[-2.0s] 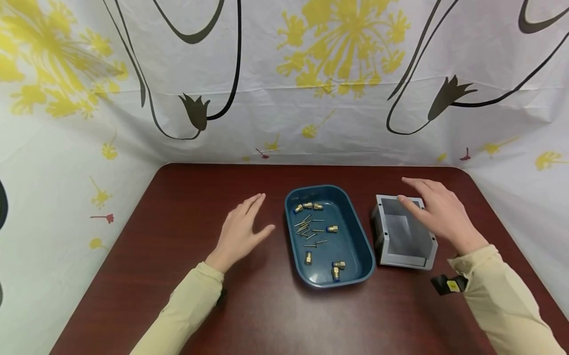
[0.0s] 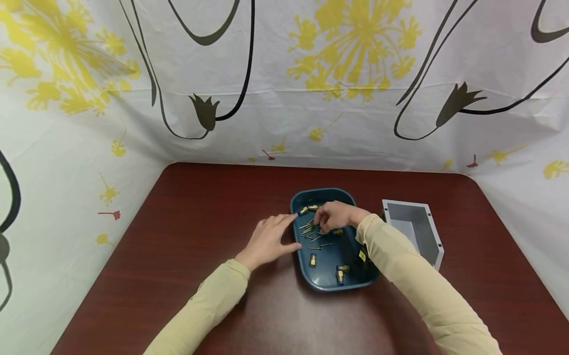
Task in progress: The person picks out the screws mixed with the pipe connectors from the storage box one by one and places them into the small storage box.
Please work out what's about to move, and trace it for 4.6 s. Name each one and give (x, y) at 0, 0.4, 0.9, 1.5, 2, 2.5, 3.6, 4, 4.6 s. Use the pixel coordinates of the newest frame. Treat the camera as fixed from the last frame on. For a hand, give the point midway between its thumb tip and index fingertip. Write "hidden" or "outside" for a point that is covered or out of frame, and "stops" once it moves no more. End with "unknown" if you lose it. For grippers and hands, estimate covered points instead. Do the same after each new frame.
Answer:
thin brass screw: hidden hidden hidden (320, 234) (319, 233) (323, 225) (353, 207) (370, 206) (392, 206)
right hand: (323, 229) (323, 232) (326, 234) (325, 235) (325, 234) (329, 225) (359, 209) (377, 207) (399, 209)

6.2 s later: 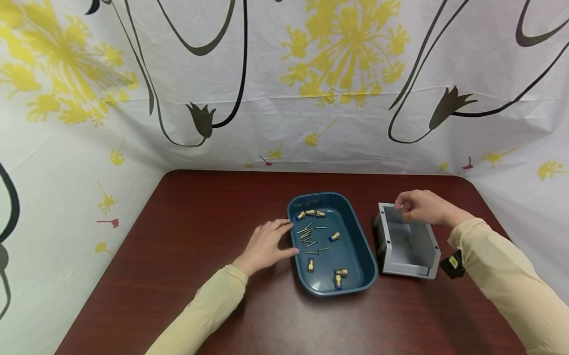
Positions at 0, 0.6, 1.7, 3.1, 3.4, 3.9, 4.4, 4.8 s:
thin brass screw: (312, 244) (312, 244) (312, 244) hidden hidden hidden hidden (319, 227)
right hand: (407, 213) (381, 204) (318, 229) (310, 241) (311, 242) (313, 239) (318, 232) (325, 228)

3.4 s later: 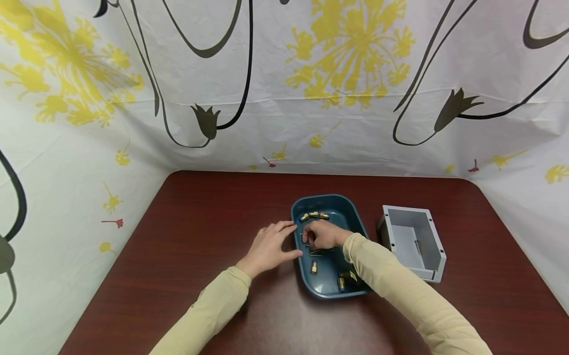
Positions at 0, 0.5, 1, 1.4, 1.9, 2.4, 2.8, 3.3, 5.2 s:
thin brass screw: hidden hidden hidden (323, 229) (339, 222) (351, 216) (365, 211) (386, 211) (403, 244)
right hand: (314, 244) (316, 240) (322, 234) (329, 230) (342, 223) (356, 217) (371, 213) (392, 212) (403, 216)

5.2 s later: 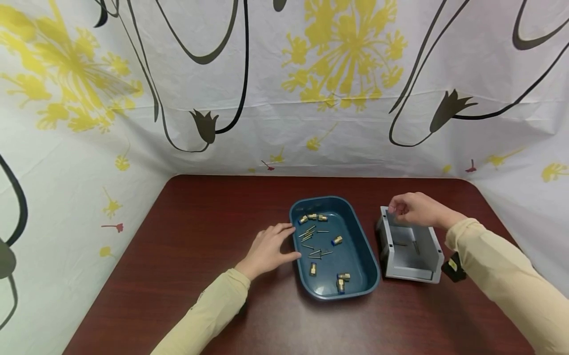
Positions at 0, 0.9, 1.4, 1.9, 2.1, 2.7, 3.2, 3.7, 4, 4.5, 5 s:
right hand: (400, 216) (359, 213) (339, 219) (326, 228) (322, 233) (317, 244) (316, 245) (315, 245) (313, 246) (314, 245) (317, 237)

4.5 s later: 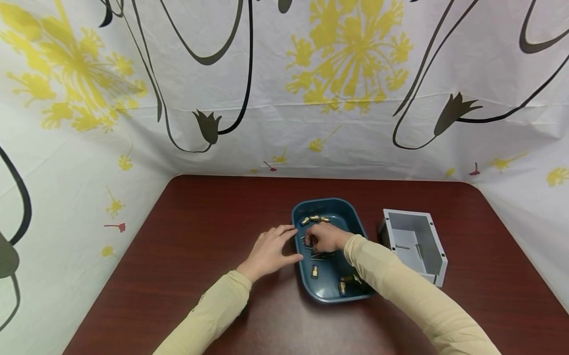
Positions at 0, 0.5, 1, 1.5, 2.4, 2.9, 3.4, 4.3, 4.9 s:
thin brass screw: hidden (313, 240) (318, 233) (331, 223) (369, 211) (391, 214) (404, 220) (401, 246) (401, 246)
right hand: (316, 247) (319, 239) (324, 233) (337, 223) (377, 212) (399, 213) (413, 221) (362, 215) (322, 232)

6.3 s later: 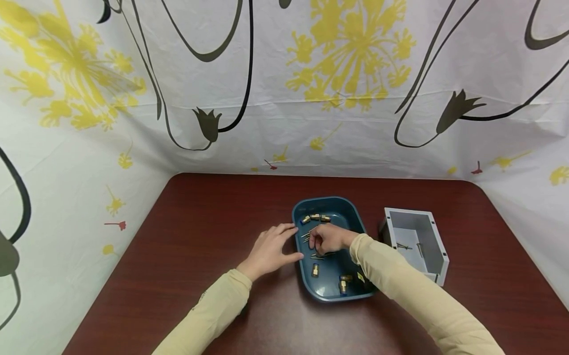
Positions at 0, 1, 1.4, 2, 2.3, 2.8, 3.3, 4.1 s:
thin brass screw: hidden (314, 248) (314, 242) (317, 231) (323, 225) (338, 219) (359, 216) (397, 218)
right hand: (322, 251) (320, 248) (321, 241) (323, 230) (329, 225) (346, 218) (367, 215) (404, 218)

